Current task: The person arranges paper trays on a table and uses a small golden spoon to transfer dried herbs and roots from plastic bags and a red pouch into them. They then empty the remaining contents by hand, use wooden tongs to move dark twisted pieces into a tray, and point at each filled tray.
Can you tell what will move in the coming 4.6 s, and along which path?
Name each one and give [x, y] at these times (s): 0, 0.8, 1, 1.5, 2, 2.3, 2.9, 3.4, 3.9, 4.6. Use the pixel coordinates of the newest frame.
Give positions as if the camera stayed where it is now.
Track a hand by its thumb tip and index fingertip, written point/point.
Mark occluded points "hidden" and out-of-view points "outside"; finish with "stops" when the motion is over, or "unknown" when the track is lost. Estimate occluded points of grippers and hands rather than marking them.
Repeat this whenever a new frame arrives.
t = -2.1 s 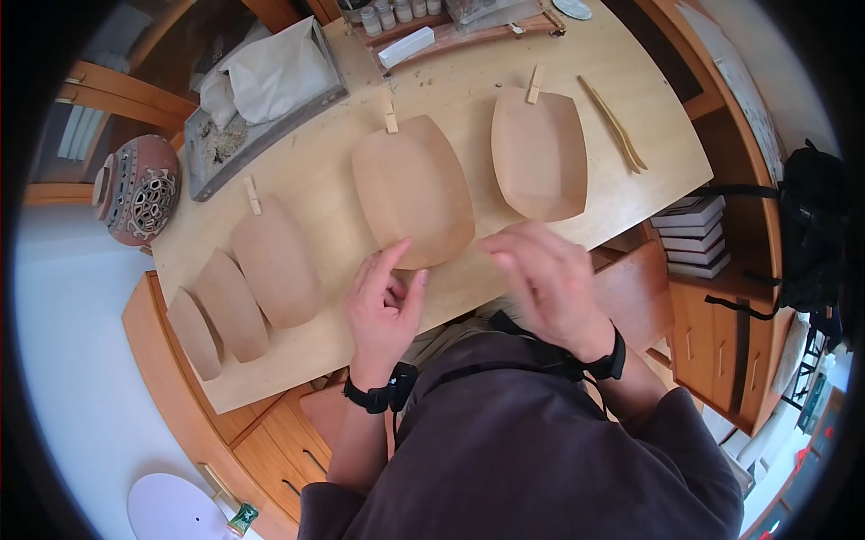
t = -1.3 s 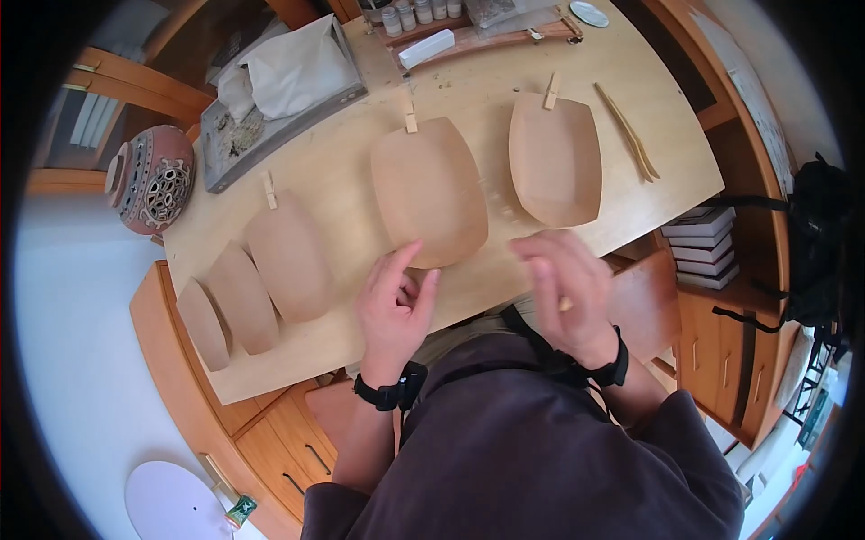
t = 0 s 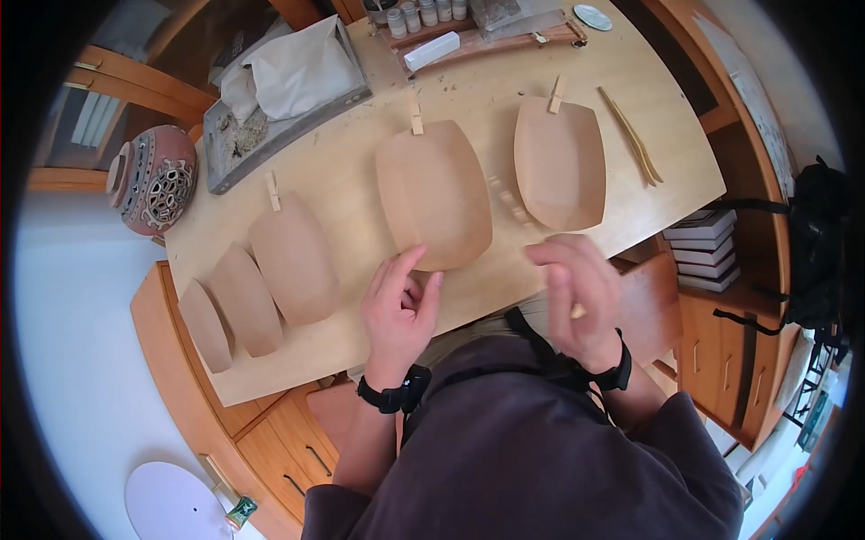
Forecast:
small golden spoon: [497, 239] [496, 239] [591, 224] [636, 259] hidden hidden hidden hidden hidden hidden
paper tray with clothespin: [560, 163] [560, 163] [560, 163] [560, 163] [558, 162] [575, 157] [469, 174] [462, 174] [469, 179] [529, 169]
paper tray with clothespin: [434, 196] [434, 196] [434, 196] [434, 196] [434, 196] [434, 196] [380, 209] [381, 224] [381, 224] [453, 195]
paper tray with clothespin: [293, 258] [293, 258] [293, 258] [293, 258] [293, 258] [293, 258] [293, 258] [293, 258] [293, 258] [368, 224]
plain paper tray: [245, 300] [245, 300] [245, 300] [245, 300] [245, 300] [245, 300] [245, 300] [245, 300] [249, 299] [298, 267]
plain paper tray: [207, 325] [207, 325] [207, 325] [207, 325] [207, 325] [207, 325] [207, 325] [201, 320] [211, 324] [243, 294]
left hand: [432, 278]/[423, 248] [434, 277]/[425, 249] [433, 278]/[426, 250] [437, 277]/[425, 253] [437, 277]/[427, 256] [443, 278]/[434, 263] [403, 338]/[404, 330] [227, 328]/[204, 316] [250, 322]/[224, 299] [309, 303]/[280, 277]
right hand: [545, 258]/[535, 252] [507, 266]/[501, 258] [597, 260]/[577, 247] [708, 213]/[661, 249] [610, 194]/[618, 225] [611, 193]/[612, 216] [429, 223]/[452, 235] [431, 232]/[458, 190] [430, 235]/[454, 201] [499, 218]/[511, 196]

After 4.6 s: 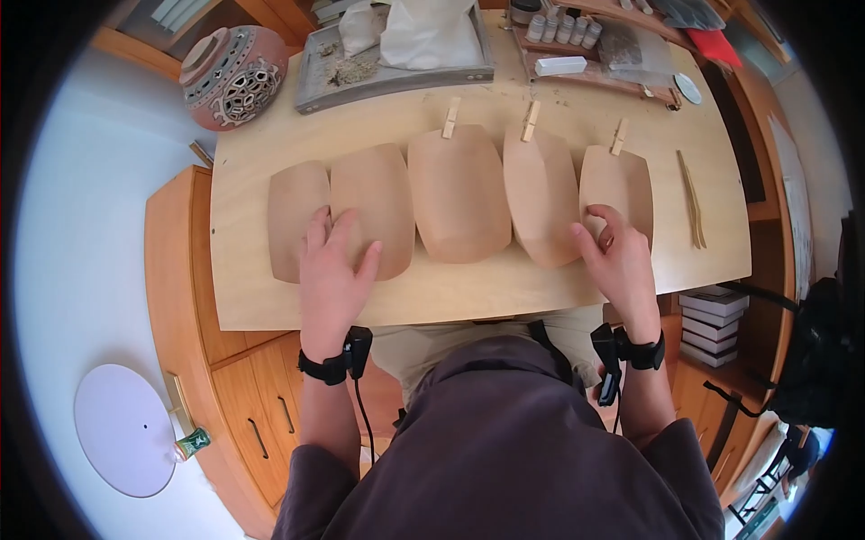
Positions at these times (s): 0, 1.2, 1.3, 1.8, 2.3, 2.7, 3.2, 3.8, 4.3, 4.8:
paper tray with clothespin: [616, 197] [644, 203] [649, 206] [652, 209] [651, 206] [647, 218] stops
paper tray with clothespin: [543, 196] [575, 201] [575, 202] [583, 206] [575, 208] stops
paper tray with clothespin: [458, 193] [496, 185] [496, 185] [492, 186] [481, 198] stops
translucent bag of green herbs: hidden hidden hidden hidden hidden hidden hidden hidden [684, 200] [673, 221]
left hand: [372, 247]/[350, 212] [534, 284]/[552, 232] [551, 285]/[571, 236] [545, 275]/[562, 220] [541, 285]/[550, 257] [492, 321]/[472, 330] [490, 324]/[476, 328] [491, 326]/[479, 329] [495, 321]/[485, 326] [498, 317]/[488, 323]
right hand: [579, 229]/[592, 215] [610, 229]/[629, 210] [615, 230]/[631, 212] [618, 231]/[630, 217] [636, 230]/[648, 217] [794, 95]/[795, 92] unknown

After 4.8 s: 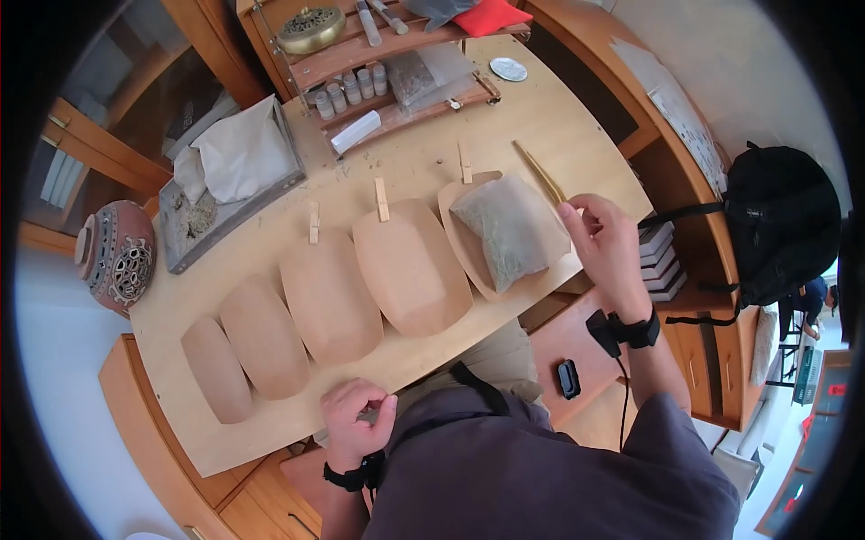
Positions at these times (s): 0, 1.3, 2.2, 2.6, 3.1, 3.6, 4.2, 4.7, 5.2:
translucent bag of dark pieces: [439, 9] [430, 167] [423, 262] stops
red drawstring pouch: [489, 16] [489, 16] [463, 1] outside [338, 275] [333, 302] stops
translucent bag of brown root bits: [422, 77] [422, 77] [422, 77] [422, 77] [422, 77] [426, 72] [427, 80] [433, 127] [270, 309]
right hand: [562, 208]/[571, 207] [480, 168]/[482, 160] [456, 24]/[503, 6] [487, 23]/outside [332, 336]/[337, 262] [460, 75]/[492, 78] [463, 58]/[464, 68] [485, 97]/[499, 112] [251, 320]/[266, 321]

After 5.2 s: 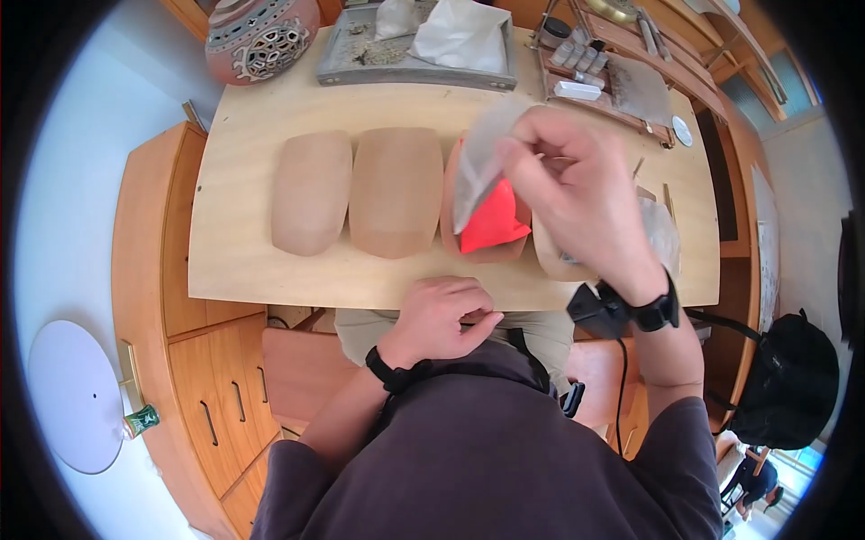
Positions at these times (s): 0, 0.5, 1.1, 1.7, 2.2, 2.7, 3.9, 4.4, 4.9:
translucent bag of brown root bits: [484, 159] [423, 179] stops
translucent white herb bag: [639, 89] [639, 89] [639, 89] [643, 105] [645, 173] [394, 208] [328, 190] stops
left hand: [497, 314]/[484, 316] [496, 316]/[485, 316] [498, 315]/[485, 317] [499, 307]/[487, 312] [502, 308]/[494, 308] [388, 275]/[374, 241] [400, 291]/[400, 282] [430, 277]/[426, 277] [436, 286]/[430, 284]
right hand: [509, 148]/[515, 162] [483, 181]/[509, 193] [665, 123]/[680, 140] [670, 113]/[668, 126] [687, 199]/[683, 202] [426, 330]/[438, 307] [656, 126]/[655, 124] [646, 120]/[644, 116] [647, 147]/[642, 144]

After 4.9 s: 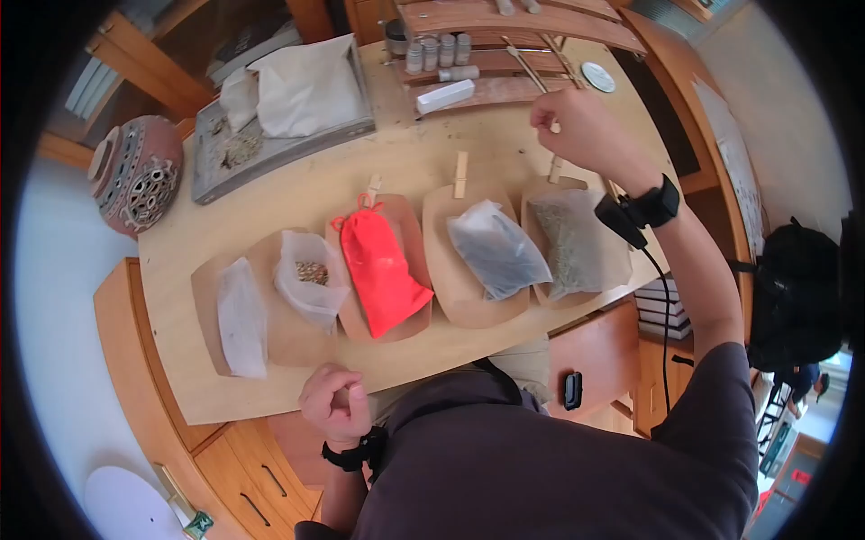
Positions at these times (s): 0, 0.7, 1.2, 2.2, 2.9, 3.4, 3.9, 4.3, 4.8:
small golden spoon: [554, 132] [599, 138] [422, 203] [411, 391] [447, 374] [439, 357] [415, 360] [420, 367] [458, 374]
translucent bag of brown root bits: [311, 278] [311, 278] [311, 278] [311, 278] [311, 271] [293, 298] [290, 310] [294, 299] [311, 284]
left hand: [359, 380]/[355, 377] [364, 378]/[358, 378] [363, 383]/[356, 380] [357, 378]/[353, 387] [311, 312]/[315, 288] [286, 343]/[290, 329] [278, 355]/[282, 343] [291, 338]/[293, 313] [301, 342]/[289, 301]
right hand: [549, 127]/[544, 124] [530, 142]/[531, 140] [428, 202]/[424, 193] [412, 394]/[411, 387] [449, 376]/[449, 370] [439, 361]/[433, 352] [419, 363]/[416, 357] [433, 369]/[432, 361] [462, 379]/[462, 370]

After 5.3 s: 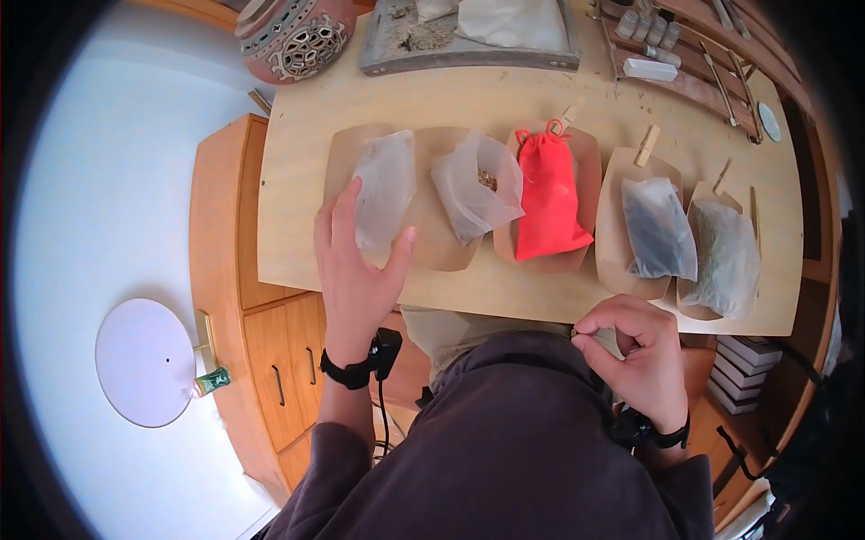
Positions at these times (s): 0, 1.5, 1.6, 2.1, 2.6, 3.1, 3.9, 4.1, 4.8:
small golden spoon: [581, 332] hidden [501, 316] [519, 370] [534, 418] [512, 414] [777, 173] [757, 111] [734, 85]
translucent white herb bag: [384, 186] [371, 203] stops
left hand: [400, 232]/[360, 181] [378, 245]/[328, 189] [386, 247]/[339, 192] [504, 372]/[504, 354] [541, 411]/[543, 405] [491, 403]/[505, 400] [500, 303]/[492, 312] [500, 304]/[492, 309] [494, 308]/[489, 309]
right hand: [583, 339]/[585, 329] [466, 256]/[469, 297] [541, 270]/[516, 316] [531, 374]/[495, 396] [570, 470]/[547, 429] [556, 441]/[560, 430] [781, 187]/[777, 198] [767, 127]/[769, 140] [738, 113]/[740, 113]

